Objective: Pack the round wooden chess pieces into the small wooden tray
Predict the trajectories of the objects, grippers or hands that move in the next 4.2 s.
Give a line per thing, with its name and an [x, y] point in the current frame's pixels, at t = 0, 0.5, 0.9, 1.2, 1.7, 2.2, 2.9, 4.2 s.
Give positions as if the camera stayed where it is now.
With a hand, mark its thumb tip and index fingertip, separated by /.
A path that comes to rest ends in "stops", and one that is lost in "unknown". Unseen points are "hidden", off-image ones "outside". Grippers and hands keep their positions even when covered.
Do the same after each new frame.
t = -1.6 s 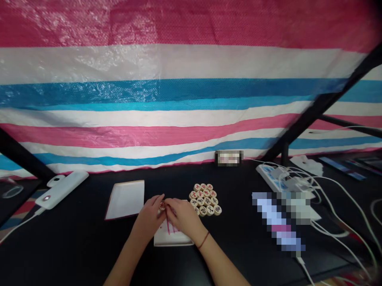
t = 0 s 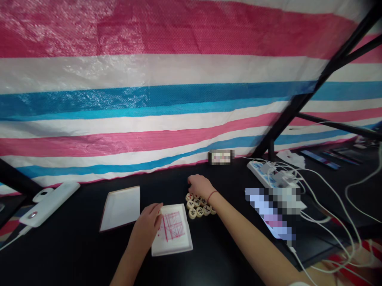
round wooden chess piece: [190, 183] [168, 200] [165, 204] [157, 212] [163, 211] hidden hidden hidden
round wooden chess piece: hidden hidden hidden [184, 192] [172, 207] [165, 212] [163, 213] [162, 214]
right hand: [193, 188]/[189, 184] [167, 200]/[166, 193] [165, 207]/[164, 200] [179, 188]/[180, 187] [174, 210]/[167, 206] [170, 214]/[165, 211] [170, 213]/[166, 212] [193, 185]/[189, 184]

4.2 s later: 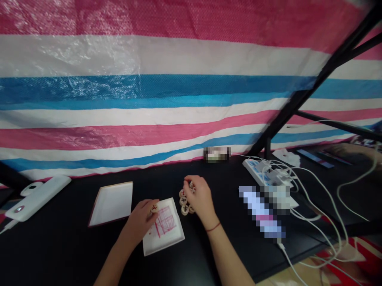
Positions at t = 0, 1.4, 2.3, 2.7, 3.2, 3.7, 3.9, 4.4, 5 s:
round wooden chess piece: [191, 185] [159, 206] [158, 211] [160, 210] [157, 213] hidden hidden hidden hidden
round wooden chess piece: hidden hidden [177, 193] [173, 195] [165, 207] [161, 209] [161, 209] hidden hidden
left hand: [154, 212]/[159, 201] [155, 212]/[157, 194] [162, 211]/[163, 208] [162, 211]/[164, 206] [162, 216]/[164, 202] [158, 215]/[163, 202] [158, 216]/[163, 203] [159, 213]/[168, 210] [161, 212]/[168, 209]
right hand: [186, 182]/[182, 181] [157, 205]/[157, 200] [178, 186]/[177, 185] [168, 198]/[170, 192] [167, 212]/[161, 209] [167, 213]/[160, 204] [165, 213]/[160, 210] [197, 176]/[198, 176] [196, 183]/[195, 180]

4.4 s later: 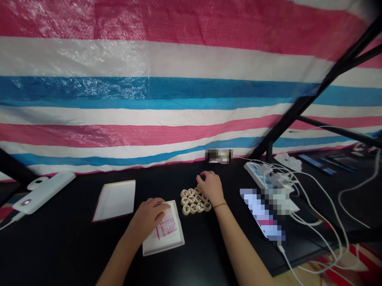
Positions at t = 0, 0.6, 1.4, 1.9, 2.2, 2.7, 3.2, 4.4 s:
round wooden chess piece: [201, 180] [199, 180] [165, 205] [159, 204] [168, 212] [169, 211] hidden hidden
round wooden chess piece: hidden hidden hidden [178, 193] [181, 192] [173, 195] [171, 201] [169, 209]
left hand: [162, 211]/[170, 209] [163, 210]/[170, 208] [166, 210]/[169, 197] [160, 207]/[163, 203] [170, 214]/[171, 214] [169, 212]/[171, 212] [167, 212]/[170, 203] [162, 212]/[165, 203]
right hand: [200, 177]/[200, 176] [198, 183]/[197, 180] [165, 203]/[167, 195] [179, 191]/[177, 192] [178, 193]/[178, 189] [173, 199]/[172, 191] [173, 205]/[167, 200] [171, 212]/[167, 210]

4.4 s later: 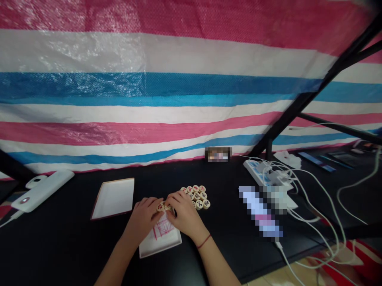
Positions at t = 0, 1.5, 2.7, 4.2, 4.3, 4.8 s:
small shallow tray with red-lined paper: [160, 230] [158, 221] [158, 216] stops
round wooden chess piece: [168, 207] [167, 199] [165, 196] stops
round wooden chess piece: [182, 191] [182, 191] [182, 191] [180, 189] [180, 189] [177, 184]
left hand: [160, 209]/[164, 200] [152, 207]/[155, 194] [137, 194]/[132, 183] [136, 195]/[138, 188] stops
right hand: [170, 209]/[165, 207] [171, 203]/[163, 194] [174, 206]/[167, 199] [180, 190]/[180, 187] [180, 190]/[180, 187] [176, 185]/[176, 183]

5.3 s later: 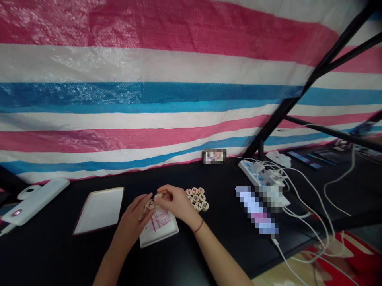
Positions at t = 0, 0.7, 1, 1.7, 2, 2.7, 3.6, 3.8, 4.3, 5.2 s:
round wooden chess piece: [150, 205] [143, 204] [136, 209] [136, 210] [143, 219] [146, 219] hidden hidden hidden hidden
round wooden chess piece: [159, 196] [164, 195] [166, 194] [166, 196] [166, 194] [163, 198] [147, 213] stops
left hand: [151, 208]/[152, 194] [146, 206]/[145, 200] [138, 211]/[134, 211] [137, 213]/[136, 206] [144, 220]/[148, 216] [147, 217]/[147, 199] [141, 224]/[145, 199] [140, 224]/[145, 199] [140, 224]/[148, 202] [145, 217]/[147, 201]
right hand: [156, 198]/[157, 192] [161, 198]/[163, 193] [164, 195]/[164, 192] [164, 195]/[163, 193] [165, 194]/[164, 192] [161, 200]/[160, 196] [150, 215]/[145, 216] [146, 221]/[143, 221] [148, 218]/[144, 218] [186, 191]/[187, 189]

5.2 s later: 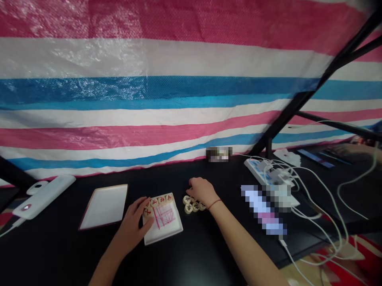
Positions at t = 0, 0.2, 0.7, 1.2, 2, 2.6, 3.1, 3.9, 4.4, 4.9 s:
round wooden chess piece: [190, 188] [190, 188] [159, 200] [149, 203] [147, 202] [141, 198] [146, 200] [146, 202] [147, 202] [155, 214]
round wooden chess piece: hidden hidden hidden [165, 197] [167, 195] [167, 195] [168, 193] [169, 193] [170, 193] [171, 190]
left hand: [148, 215]/[150, 199] [148, 214]/[150, 199] [156, 212]/[158, 196] [150, 206]/[152, 202] [148, 206]/[150, 198] [142, 202]/[143, 191] [147, 204]/[145, 196] [147, 205]/[149, 196] [148, 206]/[149, 197] [157, 216]/[160, 209]
right hand: [189, 190]/[190, 187] [190, 190]/[190, 187] [160, 200]/[159, 195] [164, 196]/[163, 193] [166, 200]/[164, 192] [166, 201]/[164, 192] [167, 199]/[166, 191] [167, 199]/[166, 191] [168, 198]/[167, 190] [170, 196]/[169, 188]

